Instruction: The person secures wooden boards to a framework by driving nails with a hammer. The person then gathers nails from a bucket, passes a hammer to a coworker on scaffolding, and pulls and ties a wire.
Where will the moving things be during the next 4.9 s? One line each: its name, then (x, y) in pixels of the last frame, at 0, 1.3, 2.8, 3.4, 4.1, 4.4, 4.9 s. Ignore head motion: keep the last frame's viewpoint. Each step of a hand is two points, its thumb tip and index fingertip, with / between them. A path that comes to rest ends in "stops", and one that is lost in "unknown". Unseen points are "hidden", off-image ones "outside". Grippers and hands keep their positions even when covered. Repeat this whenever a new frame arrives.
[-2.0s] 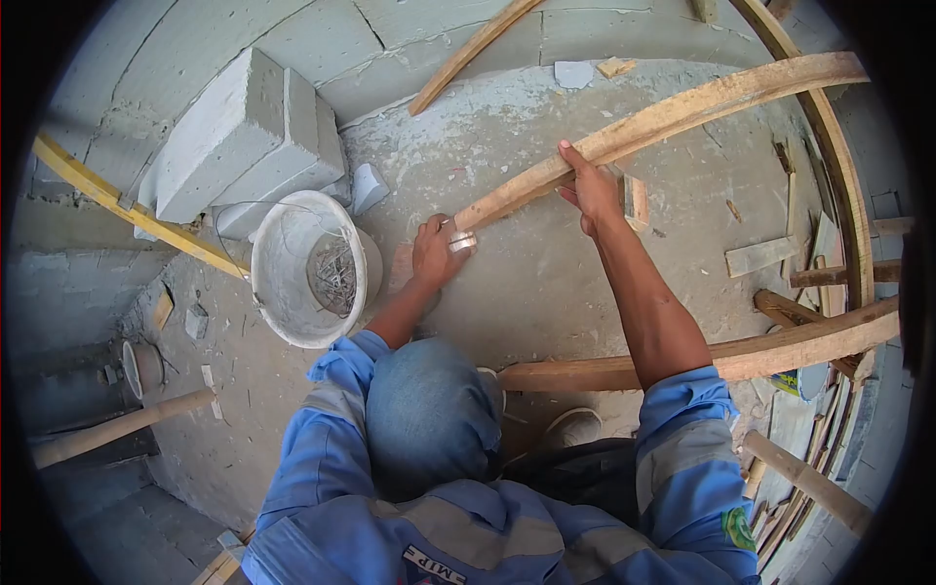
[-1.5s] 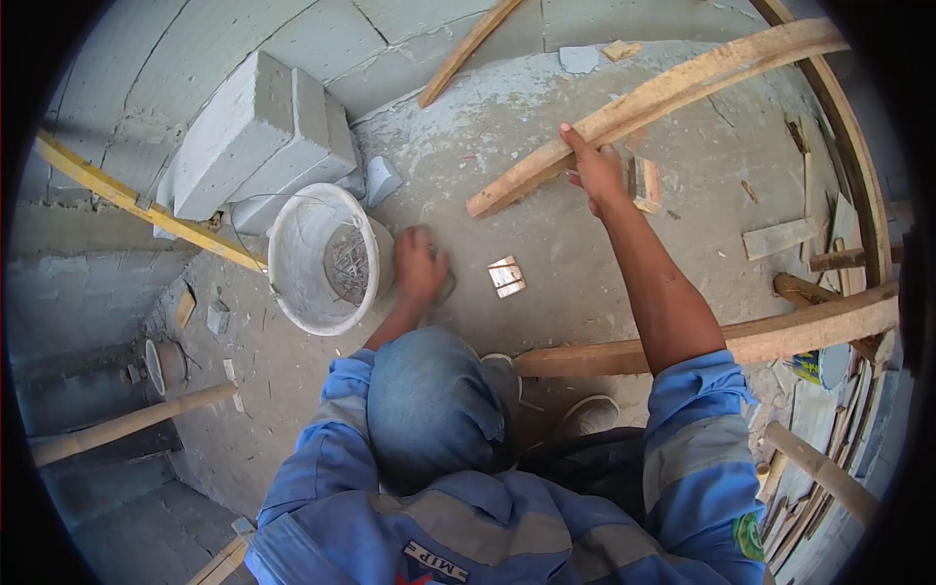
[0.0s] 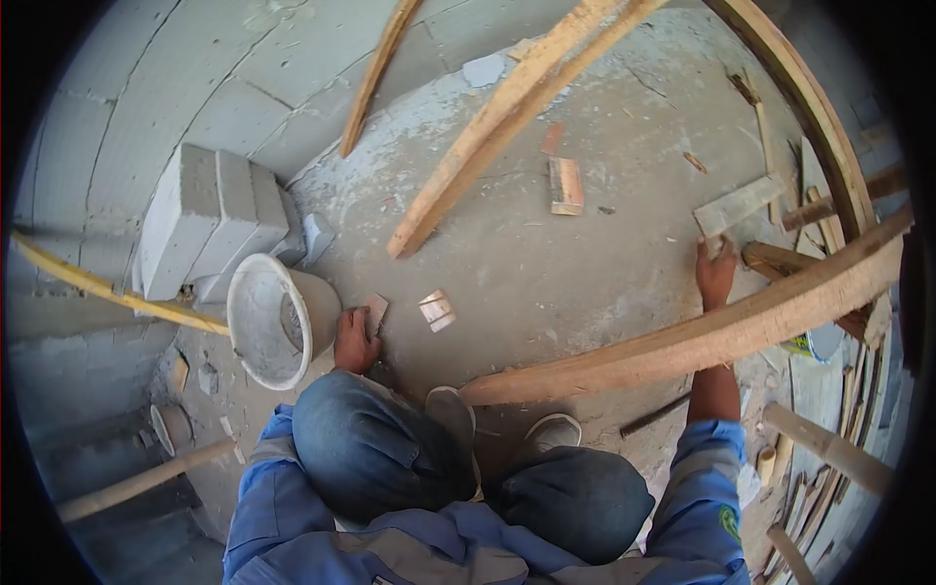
red and black angle grinder: hidden (371, 394) (295, 424) (294, 411) stops
left hand: (375, 338)/(365, 308) (383, 414)/(379, 419) (587, 569)/(574, 576) outside outside outside outside
right hand: (700, 237)/(722, 235) (663, 405)/(637, 356) (327, 423)/(295, 415) outside outside outside outside

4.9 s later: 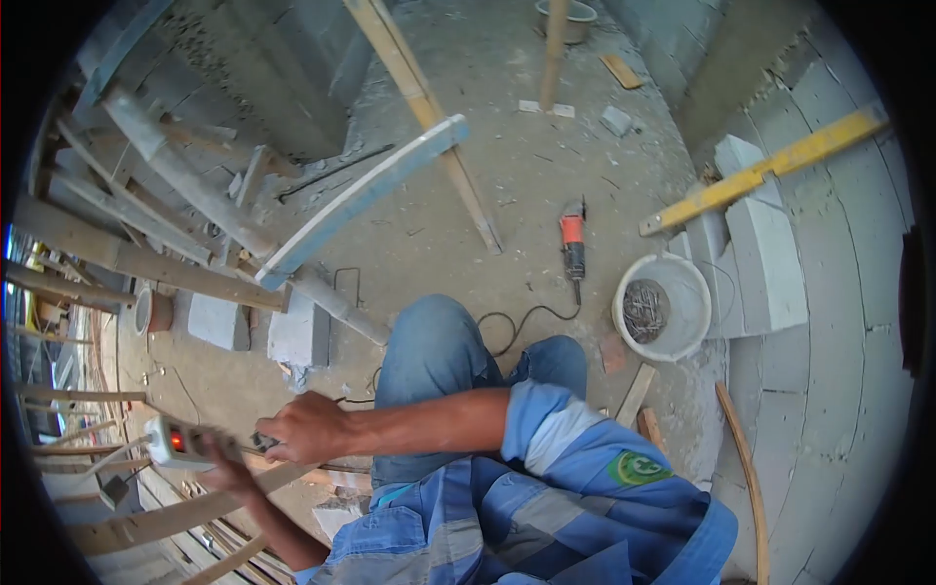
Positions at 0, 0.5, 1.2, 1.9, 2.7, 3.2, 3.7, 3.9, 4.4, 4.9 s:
short flat grey plank: (635, 396) (635, 396) (635, 396) (635, 396) (616, 423) (594, 439) (591, 442) (591, 440) (592, 435) (596, 444)
long wooden beam: (651, 427) (651, 427) (651, 427) (651, 427) (651, 427) (671, 546) (668, 537) stops
white power strip: (190, 445) (183, 470) hidden hidden hidden hidden hidden hidden hidden hidden
left hand: (199, 433)/(188, 427) (264, 425)/(264, 434) (545, 250)/(537, 240) (642, 468)/(663, 455) (618, 409)/(646, 408) (635, 423)/(654, 418) stops
right hand: (276, 457)/(276, 430) outside (597, 382)/(600, 377) (524, 537)/(516, 535) (582, 467)/(605, 477) (552, 477)/(571, 483) (543, 478)/(561, 486) (541, 477)/(560, 484) (536, 467)/(557, 476) (545, 485)/(562, 499)

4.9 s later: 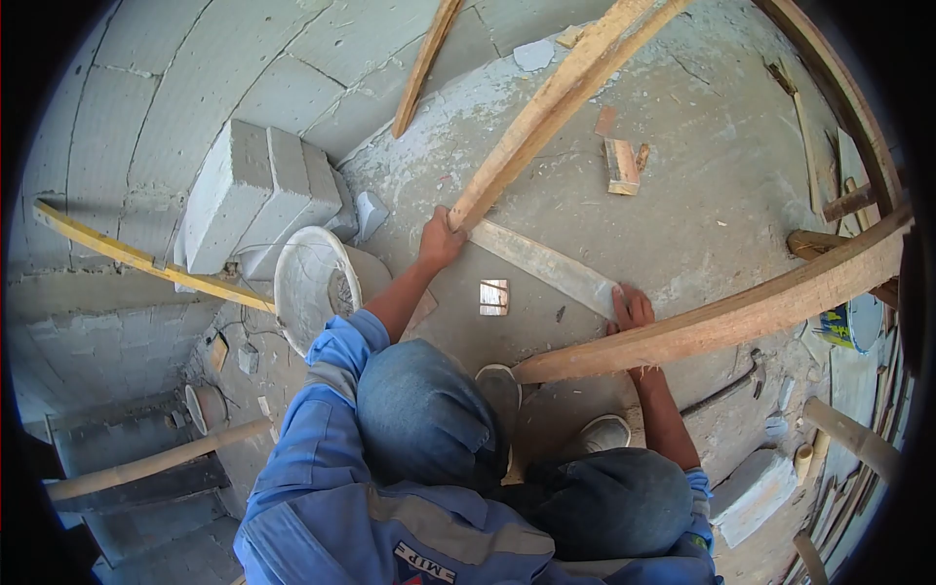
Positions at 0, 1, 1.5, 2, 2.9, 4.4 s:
claw hammer: (728, 388) (728, 388) (728, 388) (735, 385) (654, 255) (672, 261)
short flat grey plank: (534, 260) (543, 221) (551, 223) (554, 220) (544, 221) (538, 223)
left hand: (466, 233)/(449, 221) (479, 244)/(451, 219) (481, 240)/(458, 205) (481, 240)/(460, 198) stops
right hand: (607, 322)/(618, 289) (623, 232)/(626, 207) (649, 248)/(666, 226) (722, 382)/(726, 388) (651, 269)/(645, 277) (660, 279)/(655, 277)

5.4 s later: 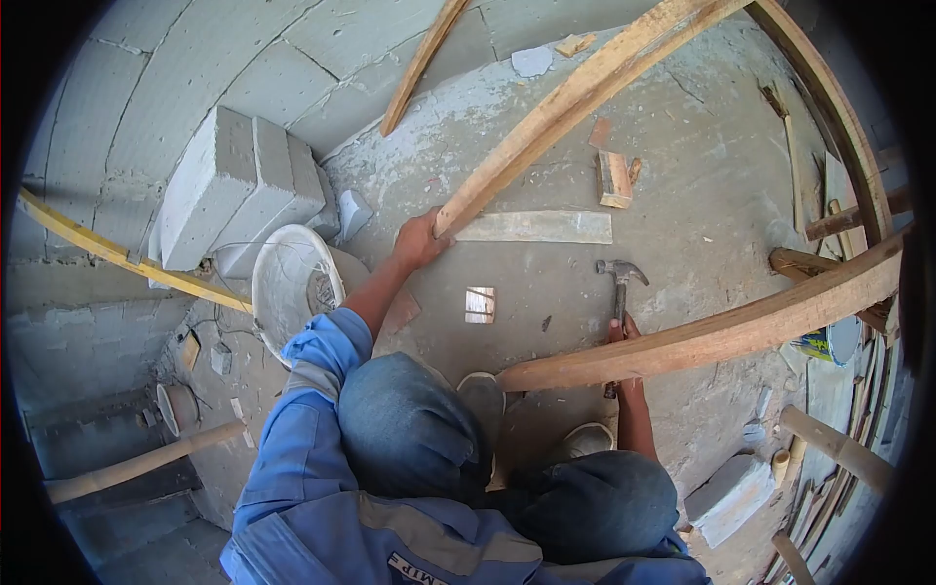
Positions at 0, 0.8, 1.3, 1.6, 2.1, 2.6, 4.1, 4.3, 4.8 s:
claw hammer: (619, 304) (612, 266) (614, 256) (595, 244) (594, 245) (593, 245) (571, 289) (565, 260) (556, 268)
long wooden beam: (570, 102) (550, 115) (556, 109) (559, 104) (560, 102) (564, 101) (576, 90) stops
right hand: (614, 317)/(610, 314) (605, 290)/(606, 284) (610, 288)/(617, 269) (592, 273)/(602, 250) (589, 275)/(603, 252) (589, 275)/(601, 251) (586, 301)/(581, 281) (580, 277)/(579, 260) (572, 283)/(572, 270)

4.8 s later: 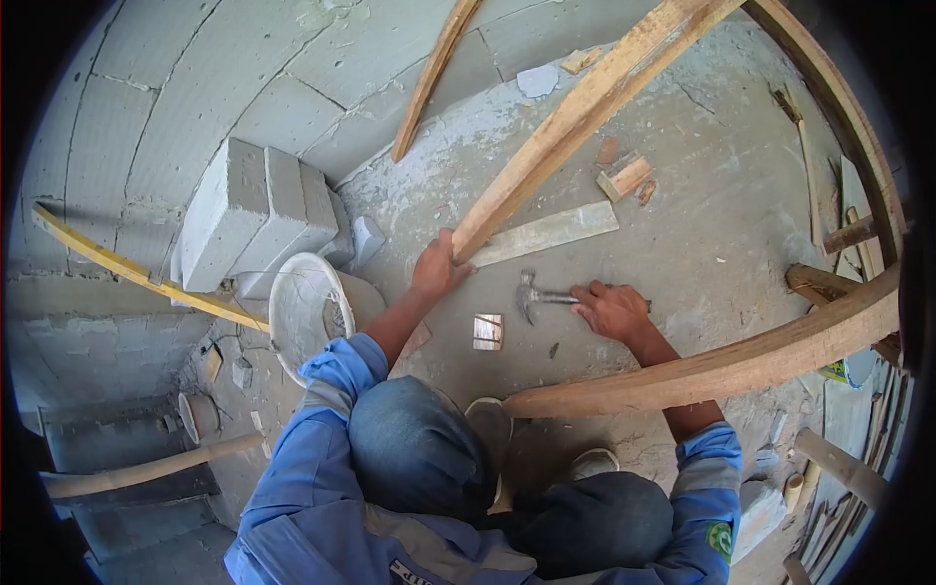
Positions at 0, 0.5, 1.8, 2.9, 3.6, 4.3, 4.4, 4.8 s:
claw hammer: (557, 298) (550, 317) (549, 277) (553, 303) (599, 264) (593, 274) (570, 298) (544, 262)
long wooden beam: (582, 110) (578, 115) (584, 108) (605, 98) (607, 94) (594, 103) (602, 101) (606, 104)
right hand: (577, 312)/(578, 297) (569, 323)/(570, 308) (568, 299)/(573, 284) (573, 313)/(582, 305) (611, 269)/(598, 292) (600, 294)/(597, 310) (585, 318)/(597, 320) (563, 270)/(573, 257)

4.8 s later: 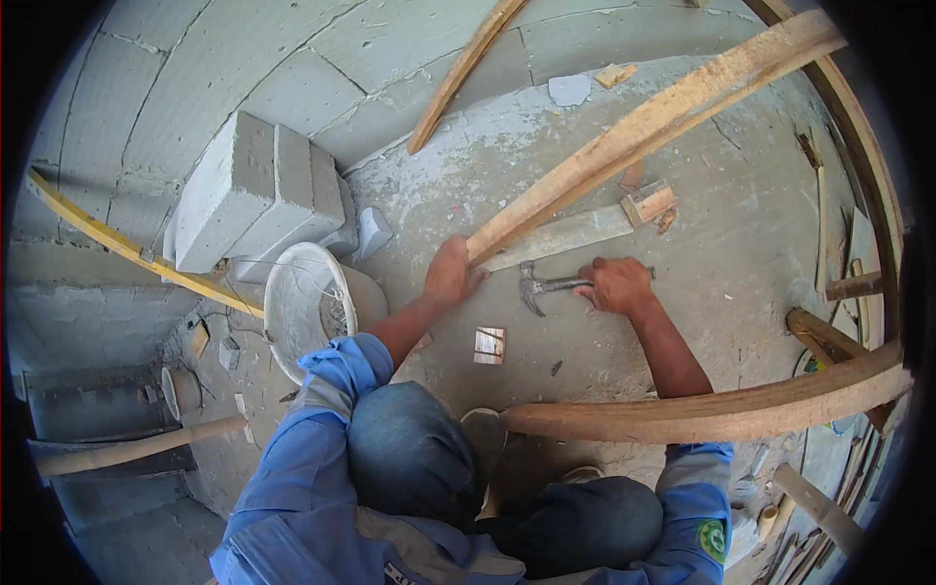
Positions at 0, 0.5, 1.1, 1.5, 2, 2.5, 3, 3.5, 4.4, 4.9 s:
claw hammer: (563, 284) (552, 294) (562, 324) (556, 308) (595, 347) (610, 378) (640, 391) (720, 441) hidden hidden
long wooden beam: (643, 129) (637, 136) (633, 139) (637, 135) (636, 129) (666, 100) (666, 100) (666, 100) hidden hidden
left hand: (484, 274)/(466, 247) (482, 273)/(467, 247) (485, 277)/(467, 249) (487, 274)/(470, 246) (482, 276)/(467, 248) (497, 307)/(450, 244) (499, 309)/(459, 248) (677, 107)/(614, 18) (726, 114)/(688, 81) (730, 114)/(694, 88)
right hand: (578, 291)/(588, 279) (569, 300)/(580, 292) (580, 339)/(591, 327) (575, 323)/(589, 314) (601, 364)/(619, 363) (617, 414)/(621, 401) (641, 415)/(648, 413) (826, 448)/(830, 443) unknown

